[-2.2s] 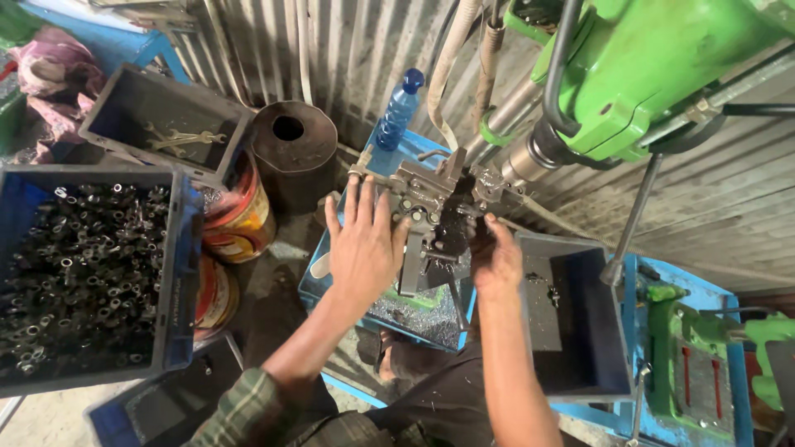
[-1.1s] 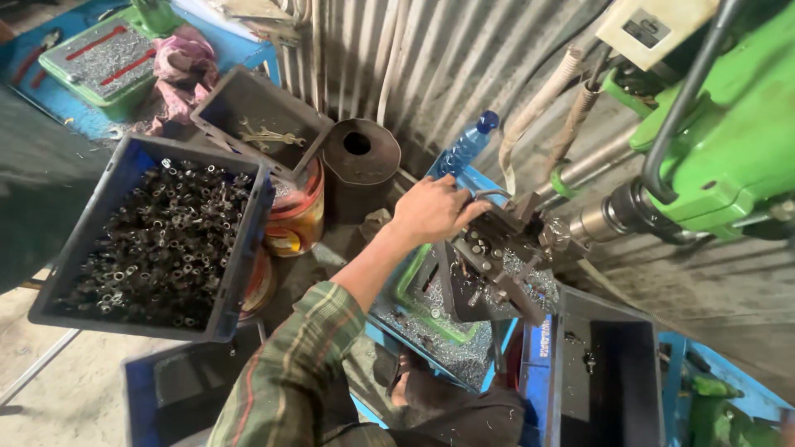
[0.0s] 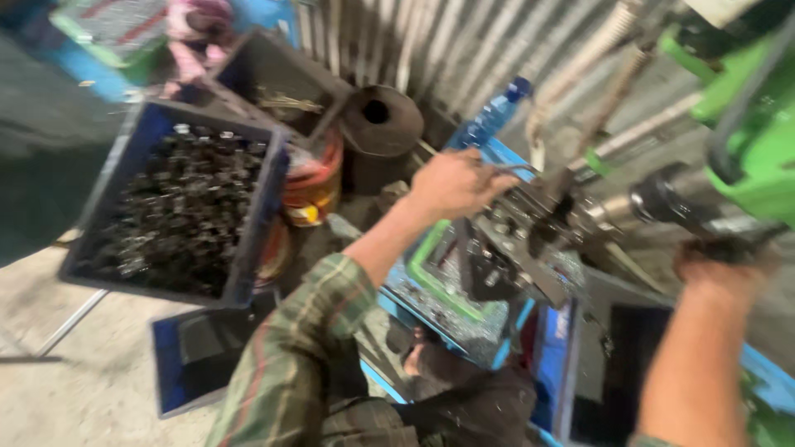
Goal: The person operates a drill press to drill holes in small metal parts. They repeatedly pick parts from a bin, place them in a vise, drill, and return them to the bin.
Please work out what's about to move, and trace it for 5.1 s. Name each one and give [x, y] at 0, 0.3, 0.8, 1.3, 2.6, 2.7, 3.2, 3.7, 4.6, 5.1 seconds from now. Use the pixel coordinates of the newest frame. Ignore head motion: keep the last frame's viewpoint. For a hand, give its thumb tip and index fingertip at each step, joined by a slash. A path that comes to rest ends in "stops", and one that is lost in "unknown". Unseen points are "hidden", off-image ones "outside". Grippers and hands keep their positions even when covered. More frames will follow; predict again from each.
toggle clamp with silver lever: [470, 209] [471, 214] [473, 216] [475, 214] [449, 239] [449, 239] [449, 239] [449, 239] [449, 239] [433, 246]
drill press feed handle: [752, 246] [753, 247] [772, 250] [785, 245] hidden hidden [774, 279] stops
handful of small dark metal parts: [718, 252] [714, 254] [733, 252] hidden [558, 306] [548, 318] [524, 260] [558, 275] [526, 328] [559, 285]
small dark metal part: hidden hidden hidden hidden [477, 319] [478, 325] [222, 242] hidden hidden hidden
left hand: [512, 185]/[490, 178] [512, 188]/[481, 187] [518, 188]/[491, 187] [520, 189]/[492, 189] [465, 289]/[494, 307] [467, 294]/[495, 312] [213, 227]/[227, 226] [468, 313]/[468, 302] [525, 311]/[526, 307] [517, 277]/[520, 241]
right hand: [766, 236]/[741, 216] [778, 230]/[754, 213] outside/[773, 210] outside [555, 308]/[556, 304] [543, 320]/[543, 314] [505, 265]/[531, 256] [540, 267]/[550, 265] [515, 335]/[521, 325] [555, 284]/[555, 270]

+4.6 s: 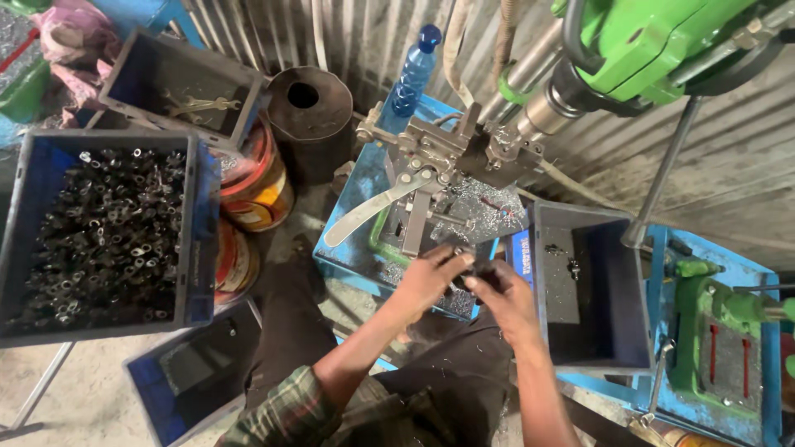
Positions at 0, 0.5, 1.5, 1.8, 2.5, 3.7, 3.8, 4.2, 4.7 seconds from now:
toggle clamp with silver lever: [373, 206] [359, 216] [396, 172] [412, 166] [422, 160] [408, 172] stops
drill press feed handle: [662, 171] [662, 171] [662, 171] hidden hidden [691, 128] [691, 126] [691, 124] [704, 113]
handful of small dark metal parts: [479, 273] [500, 225] hidden hidden hidden [661, 142] [661, 142] [662, 141] [609, 155]
left hand: [471, 257]/[473, 253] [443, 225]/[436, 190] [428, 131]/[403, 136] [436, 123]/[410, 134] [447, 119]/[418, 136] [440, 124]/[408, 138] stops
right hand: [470, 282]/[474, 271] [495, 224]/[494, 212] [721, 251]/[735, 244] unknown

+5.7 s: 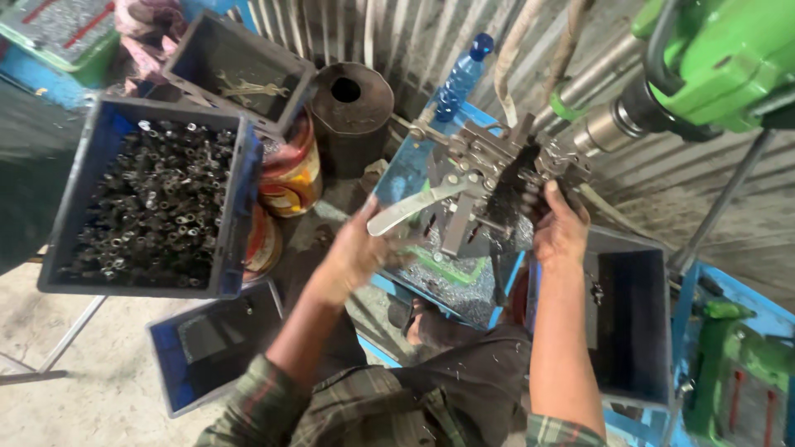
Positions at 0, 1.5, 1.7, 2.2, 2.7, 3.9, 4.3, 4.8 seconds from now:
toggle clamp with silver lever: [412, 206] [432, 193] [390, 209] [441, 173] [442, 171] [451, 175] [459, 177] [463, 179]
drill press feed handle: [723, 201] [723, 201] [723, 201] [723, 201] outside [735, 170] [748, 167] [757, 165]
handful of small dark metal parts: [542, 199] [536, 221] [534, 204] hidden hidden [691, 180] [701, 175] [711, 170]
left hand: [380, 199]/[411, 205] [424, 178]/[407, 148] [462, 171]/[438, 131] [479, 128]/[454, 132] [482, 128]/[450, 139] [490, 130]/[457, 142] [495, 131]/[461, 144] [499, 132]/[473, 137]
right hand: [550, 184]/[551, 181] [544, 207]/[547, 204] [545, 193]/[543, 187] [696, 258]/[676, 251] outside [753, 146]/[723, 144] [765, 140]/[736, 131] [778, 137]/[747, 129]

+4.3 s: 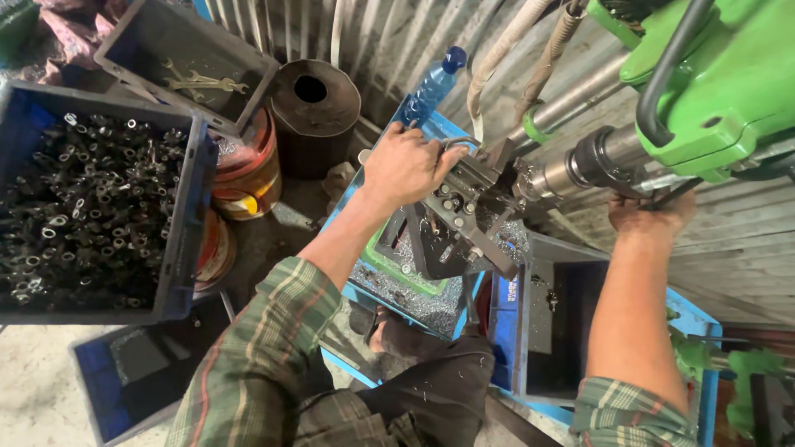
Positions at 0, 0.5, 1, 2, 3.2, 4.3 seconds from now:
toggle clamp with silver lever: [425, 195] [429, 196] [430, 199] [385, 220] [385, 220] [423, 190]
drill press feed handle: [673, 195] [680, 193] [684, 189] [682, 234] [682, 234] hidden
handful of small dark metal parts: [636, 199] [644, 194] [590, 205] [478, 227] [531, 219] hidden
small dark metal part: hidden hidden hidden [458, 252] [118, 215] hidden
left hand: [462, 154]/[428, 163] [466, 155]/[439, 157] [466, 157]/[435, 161] [437, 235]/[466, 227] [159, 218]/[144, 215] [464, 150]/[433, 155]
right hand: [687, 172]/[665, 162] [697, 170]/[673, 160] [730, 144]/[701, 123] [476, 231]/[474, 212] [515, 210]/[530, 208] unknown

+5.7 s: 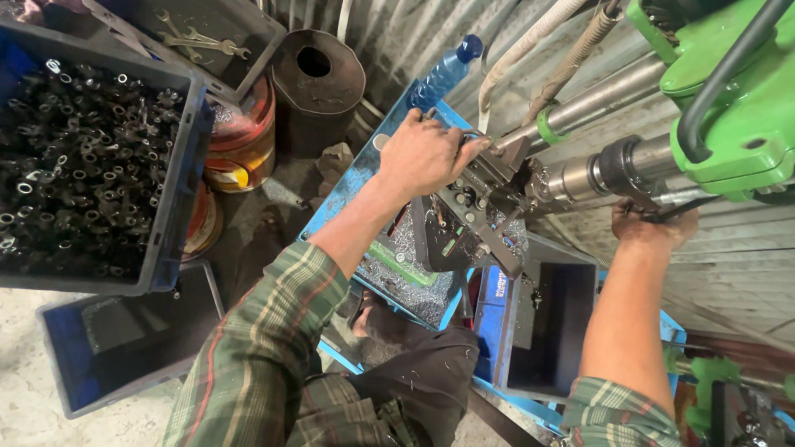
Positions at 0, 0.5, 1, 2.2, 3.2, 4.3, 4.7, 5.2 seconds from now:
toggle clamp with silver lever: [440, 186] [441, 189] [438, 190] [386, 213] [368, 215] [367, 190] stops
drill press feed handle: [683, 209] [679, 203] [706, 255] stops
handful of small dark metal parts: [638, 211] [643, 205] [594, 228] [474, 226] [531, 216] [521, 234] [510, 244] [508, 234]
left hand: [482, 148]/[456, 146] [483, 150]/[454, 146] [479, 146]/[454, 108] [328, 241]/[344, 257] [454, 187]/[434, 146] [450, 171]/[430, 132] stops
right hand: [695, 195]/[672, 178] [706, 186]/[686, 166] [638, 215]/[608, 204] [461, 225]/[465, 220] [513, 209]/[526, 202] [515, 228]/[526, 217] [526, 244]/[522, 232] [508, 220]/[512, 212]

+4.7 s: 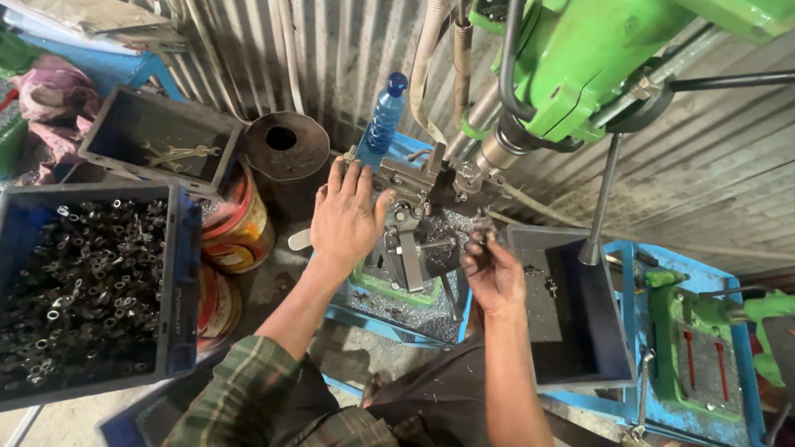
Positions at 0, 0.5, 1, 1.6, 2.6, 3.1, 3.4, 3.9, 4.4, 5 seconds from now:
toggle clamp with silver lever: [329, 231] [324, 230] [325, 230] [326, 232] [329, 232] [378, 212] [381, 211] [379, 212] [393, 209] [404, 209]
drill press feed handle: [604, 196] [604, 196] [604, 196] [604, 196] [604, 196] [604, 196] [604, 196] [624, 183] [649, 158] [660, 156]
handful of small dark metal parts: [481, 241] [479, 233] [477, 221] [479, 218] [476, 211] [518, 210] [543, 209] [585, 207] [608, 180] [613, 171]
left hand: [391, 193]/[365, 166] [388, 194]/[363, 168] [389, 194]/[363, 167] [391, 196]/[365, 168] [393, 196]/[368, 167] [406, 169]/[387, 162] [408, 166]/[384, 171] [407, 164]/[382, 171] [415, 163]/[390, 169] [422, 164]/[395, 169]
right hand: [494, 237]/[487, 226] [475, 219]/[477, 211] [464, 225]/[473, 213] [469, 223]/[470, 207] [471, 211]/[475, 202] [706, 253]/[712, 236] [759, 203]/outside [630, 197]/[605, 192] [641, 163]/[618, 156] [654, 151]/[630, 145]

